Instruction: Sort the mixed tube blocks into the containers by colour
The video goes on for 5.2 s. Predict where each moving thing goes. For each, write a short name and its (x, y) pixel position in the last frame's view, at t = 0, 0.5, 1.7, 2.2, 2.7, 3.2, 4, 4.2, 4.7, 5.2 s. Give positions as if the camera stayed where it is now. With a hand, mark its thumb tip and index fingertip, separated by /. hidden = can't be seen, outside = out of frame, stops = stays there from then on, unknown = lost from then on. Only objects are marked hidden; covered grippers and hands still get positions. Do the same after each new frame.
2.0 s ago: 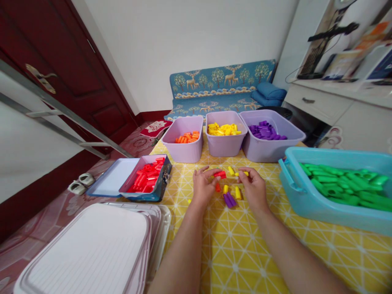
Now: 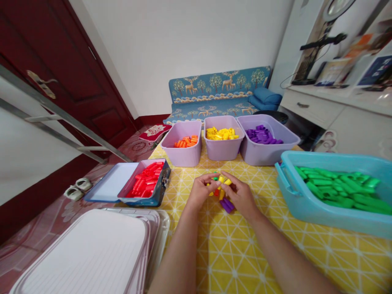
green tube block: (215, 178) (215, 178) (307, 159) hidden hidden hidden hidden hidden hidden hidden
bunch of yellow tube blocks: (225, 180) (223, 183) (229, 196) (224, 196) (216, 186) (218, 185) (214, 191) (218, 188) (223, 125) hidden
yellow tube block: (211, 194) (205, 188) (206, 187) (207, 188) (206, 189) (206, 189) (206, 189) (206, 189) (197, 184) (205, 185)
left hand: (222, 183)/(221, 176) (209, 173)/(209, 177) (209, 173)/(209, 176) (210, 174)/(210, 176) (211, 173)/(212, 176) (211, 173)/(213, 173) (218, 175)/(223, 180) (211, 171)/(217, 176) (191, 166)/(200, 167) (205, 182)/(201, 185)
right hand: (223, 184)/(221, 173) (220, 184)/(219, 180) (295, 154)/(277, 148) (222, 210)/(215, 188) (218, 190)/(216, 187) (222, 183)/(223, 176) (216, 182)/(215, 176) (220, 180)/(217, 178) (225, 136)/(230, 127) (225, 190)/(225, 188)

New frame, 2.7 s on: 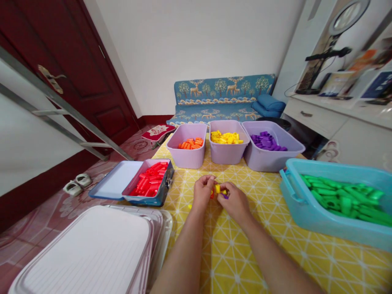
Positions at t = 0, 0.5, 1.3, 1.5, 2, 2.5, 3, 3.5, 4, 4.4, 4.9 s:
pair of purple tube blocks: (226, 196) (226, 196) (226, 196) (226, 196) (226, 196) (226, 196) (226, 196) (226, 196) (226, 196) (225, 204) (228, 187)
bunch of yellow tube blocks: (220, 189) (222, 189) (219, 195) (223, 191) (230, 130) hidden hidden hidden hidden hidden hidden
yellow tube block: (211, 191) (210, 192) (211, 192) (211, 192) (202, 187) (210, 188) (218, 189) (214, 188) hidden hidden hidden
yellow tube block: hidden hidden hidden hidden (231, 197) (230, 191) (226, 183) hidden hidden hidden hidden
left hand: (216, 176)/(216, 179) (216, 177)/(217, 177) (223, 179)/(228, 184) (217, 174)/(222, 180) (196, 168)/(205, 169) (209, 185)/(204, 188) (210, 169)/(220, 173) (202, 168)/(217, 167) (205, 171)/(208, 170) (220, 182)/(220, 183) (223, 197)/(226, 185)
right hand: (222, 194)/(220, 190) (227, 187)/(228, 180) (221, 185)/(219, 180) (225, 183)/(221, 181) (232, 140)/(237, 132) (229, 194)/(228, 192) (226, 186)/(224, 182) (216, 191)/(209, 182) (225, 144)/(230, 135) (225, 210)/(222, 200) (226, 191)/(225, 183)

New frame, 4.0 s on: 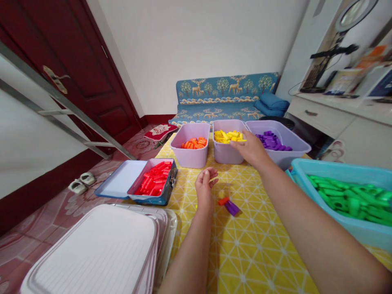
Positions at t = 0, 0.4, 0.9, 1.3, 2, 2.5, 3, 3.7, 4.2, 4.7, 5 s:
pair of purple tube blocks: (232, 207) (232, 204) (235, 187) (240, 187) (240, 190) (243, 186) (255, 180) hidden hidden hidden hidden
orange tube block: (224, 201) (224, 201) (223, 189) (216, 152) hidden hidden hidden hidden hidden hidden hidden
left hand: (210, 170)/(213, 170) (224, 182)/(225, 183) (228, 196)/(231, 185) (212, 155)/(214, 154) (202, 212)/(208, 209) (225, 136)/(230, 127) (223, 181)/(225, 180) stops
right hand: (230, 143)/(235, 134) (230, 210)/(227, 199) (230, 190)/(229, 183) (229, 190)/(229, 182) (228, 191)/(228, 183) (229, 191)/(229, 183) (238, 181)/(239, 177) (249, 162)/(252, 159) (242, 165)/(247, 153) (242, 165)/(246, 155) (244, 169)/(243, 162)

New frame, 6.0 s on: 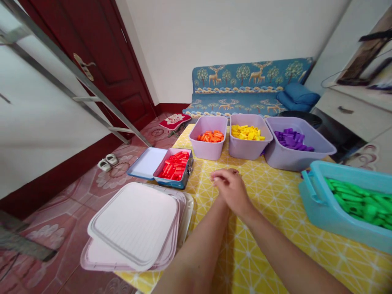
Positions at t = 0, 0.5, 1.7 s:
right hand: (218, 181)/(213, 179) (167, 232)/(169, 235) (162, 252)/(167, 249)

